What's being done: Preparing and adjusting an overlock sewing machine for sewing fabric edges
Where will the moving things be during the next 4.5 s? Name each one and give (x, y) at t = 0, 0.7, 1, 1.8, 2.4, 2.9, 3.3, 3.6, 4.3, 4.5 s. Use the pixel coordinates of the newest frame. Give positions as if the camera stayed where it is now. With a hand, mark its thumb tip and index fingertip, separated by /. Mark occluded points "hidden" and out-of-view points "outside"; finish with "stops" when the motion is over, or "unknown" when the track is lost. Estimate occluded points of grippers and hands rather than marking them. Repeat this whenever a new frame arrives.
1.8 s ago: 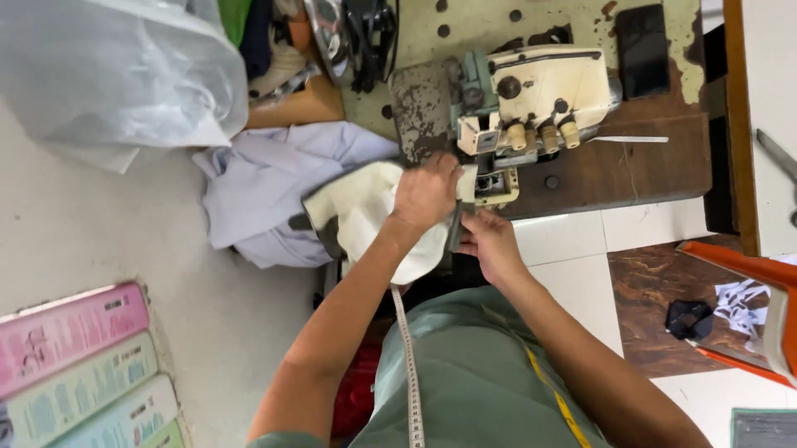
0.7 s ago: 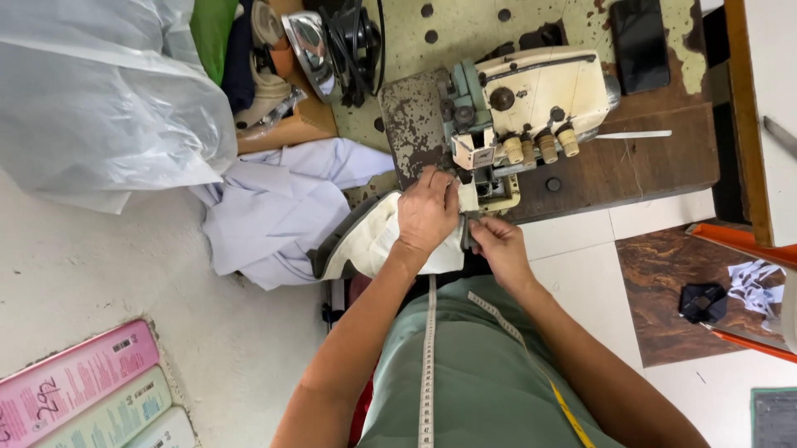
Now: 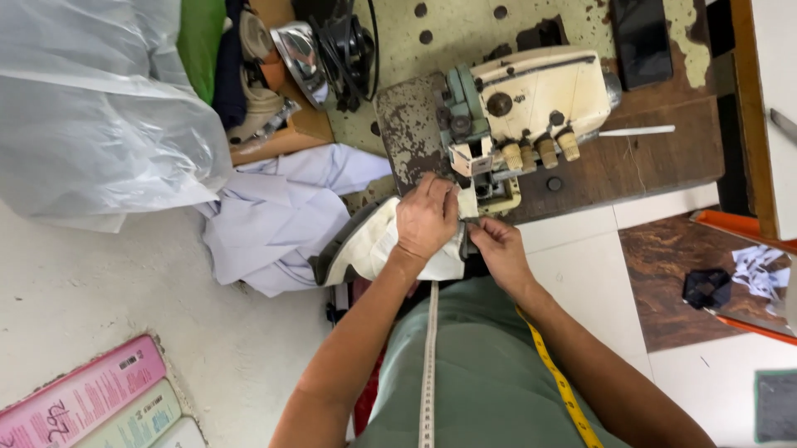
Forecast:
olive trousers with cream pocket lining: (376, 243) (375, 244) (373, 241) (374, 240) (370, 239) (407, 235) (386, 231) (369, 208) stops
left hand: (455, 190)/(449, 190) (455, 187)/(449, 187) (452, 183)/(447, 185) (460, 208)/(457, 202) (444, 194)/(444, 183) (394, 262)/(369, 224) (325, 196)/(324, 172) (457, 212)/(471, 207) (453, 206)/(461, 202) (454, 206)/(462, 201)
right hand: (467, 225)/(477, 246) (469, 223)/(475, 243) (468, 219)/(475, 239) (466, 227)/(471, 236) (468, 233)/(469, 236) (457, 229)/(459, 233) (471, 223)/(461, 236) (462, 220)/(461, 234) (472, 220)/(466, 223) (465, 219)/(462, 232)

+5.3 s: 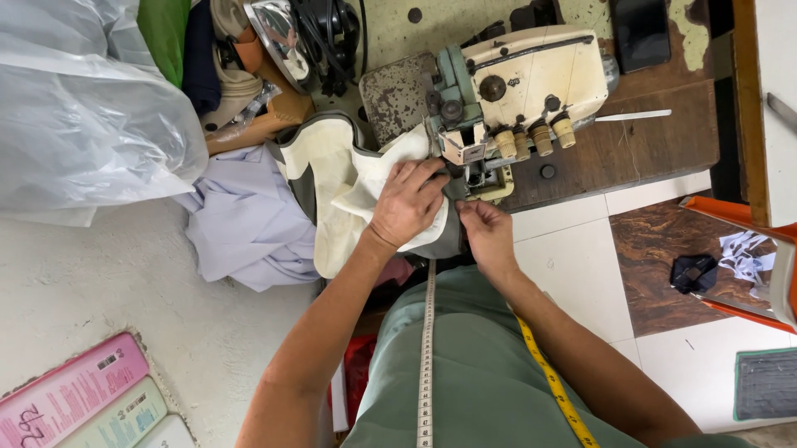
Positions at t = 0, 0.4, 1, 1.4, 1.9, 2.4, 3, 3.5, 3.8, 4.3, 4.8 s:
left hand: (439, 182)/(449, 179) (441, 183)/(448, 179) (444, 185)/(447, 180) (442, 186)/(447, 181) (442, 186)/(447, 177) (445, 190)/(449, 182) (445, 187)/(450, 177) (434, 168)/(441, 160) (451, 197)/(441, 191) (447, 198)/(438, 203) (448, 187)/(437, 147)
right hand: (462, 205)/(457, 219) (466, 199)/(461, 216) (464, 192)/(465, 217) (466, 183)/(469, 212) (463, 181)/(465, 211) (472, 185)/(475, 200) (457, 218)/(468, 232) (461, 207)/(465, 217) (463, 215)/(458, 216) (469, 222)/(466, 228) (467, 224)/(467, 226)

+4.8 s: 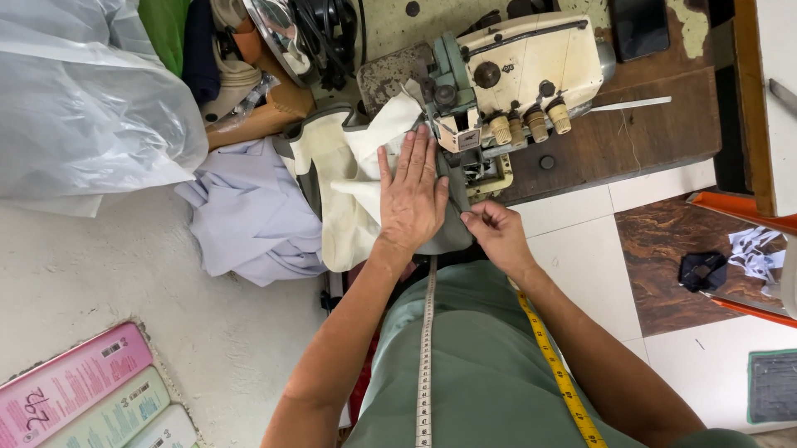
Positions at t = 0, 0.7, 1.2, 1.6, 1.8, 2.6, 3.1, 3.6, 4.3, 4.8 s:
olive trousers with cream pocket lining: (367, 184) (375, 171) (374, 176) (369, 179) (362, 185) (348, 174) (361, 221) (149, 378) (292, 176) (287, 194)
left hand: (446, 176)/(434, 136) (407, 192)/(382, 162) (358, 245)/(337, 243) (333, 267)/(325, 260) (306, 249)/(306, 239) (307, 215)/(324, 211) (351, 247)/(353, 244) (205, 302)/(197, 291) (292, 161)/(285, 158) (344, 178)/(322, 153)
right hand: (465, 214)/(466, 217) (463, 194)/(465, 200) (453, 226)/(455, 222) (444, 231)/(449, 230) (404, 223)/(415, 234) (372, 239)/(380, 238) (381, 309)/(406, 304) (482, 255)/(469, 244) (547, 278)/(541, 267) (604, 154)/(592, 135)

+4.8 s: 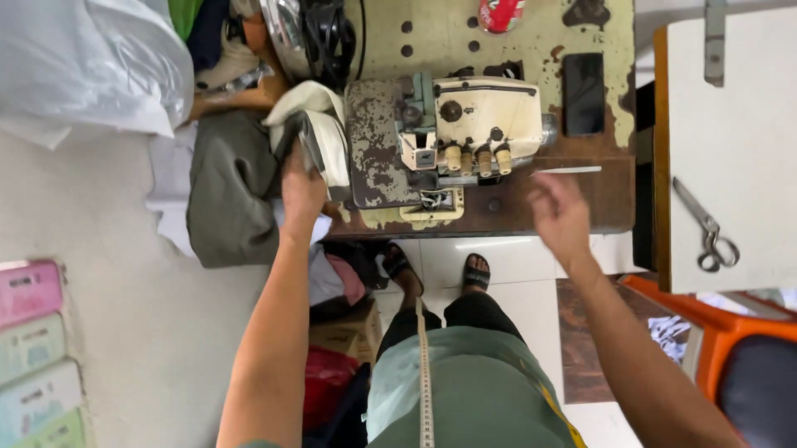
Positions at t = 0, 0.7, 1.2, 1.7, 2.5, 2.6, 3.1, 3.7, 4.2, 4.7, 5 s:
sewing machine's hinged front cover: (456, 180) (456, 180) (460, 188) (458, 209) stops
sewing machine's silver handwheel: (548, 129) (555, 116) (557, 132) (564, 117) (541, 167) (541, 167) (541, 167) (543, 165) (545, 162) (547, 155) (549, 148)
left hand: (314, 171)/(298, 143) (460, 215)/(453, 193) (479, 243)/(474, 240) (461, 278)/(460, 273) (397, 219)/(381, 208) (396, 216)/(380, 204) (395, 211)/(378, 200) (403, 232)/(385, 218) (396, 232)/(385, 210) (395, 233)/(387, 216) (392, 233)/(384, 217)
right hand: (538, 196)/(532, 177) (552, 105)/(537, 125) (554, 112)/(548, 122) (556, 126)/(563, 101) (560, 106)/(549, 87) (540, 129)/(530, 112) (553, 156)/(579, 125) (548, 141)/(539, 132) (551, 143)/(538, 139) (555, 138)/(542, 128) (558, 127)/(545, 130)

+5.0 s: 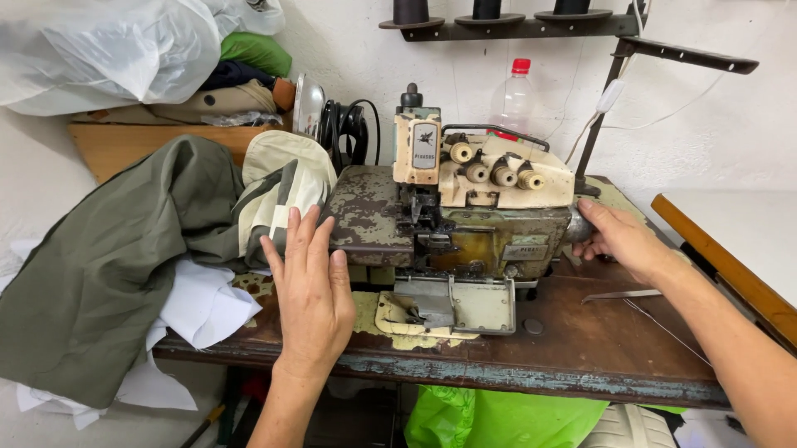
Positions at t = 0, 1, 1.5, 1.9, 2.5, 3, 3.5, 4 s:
sewing machine's chipped metal cloth plate: (370, 214) (370, 214) (370, 214) (370, 214) (325, 190) (343, 195) stops
left hand: (337, 254)/(333, 222) (331, 253)/(334, 225) (341, 258)/(330, 224) (349, 257)/(339, 222) (275, 176)/(256, 137) (277, 239)/(260, 216) (263, 232)/(257, 211) (272, 230)/(263, 210)
right hand: (581, 202)/(566, 223) (581, 203)/(569, 205) (583, 199)/(577, 240) (582, 197)/(566, 222) (580, 199)/(564, 218) (602, 236)/(587, 231) (614, 240)/(611, 254) (596, 216)/(593, 226)

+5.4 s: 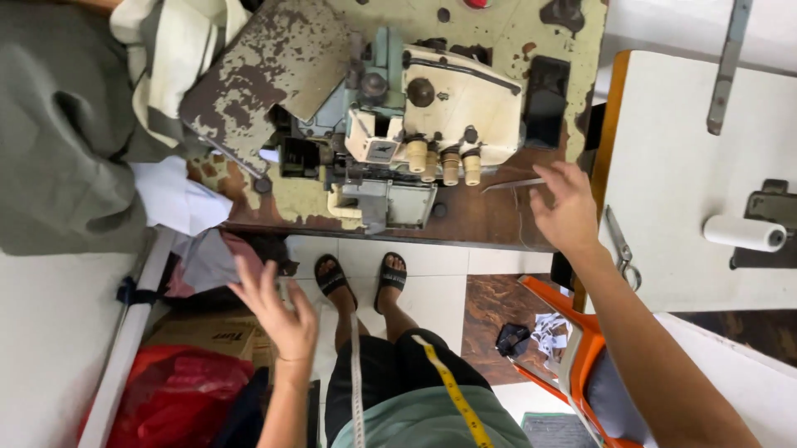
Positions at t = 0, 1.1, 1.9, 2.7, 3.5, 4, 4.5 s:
metal tweezers: (514, 184) (341, 248) (326, 197) (328, 196) (340, 186) (324, 191) (321, 185)
left hand: (290, 276)/(271, 256) (273, 214)/(281, 186) (256, 208)/(267, 197) stops
right hand: (534, 188)/(533, 171) (297, 215)/(291, 204) (299, 176)/(294, 169) (303, 175)/(298, 168) (311, 166)/(305, 160) (298, 168)/(291, 159) (294, 162)/(287, 154)

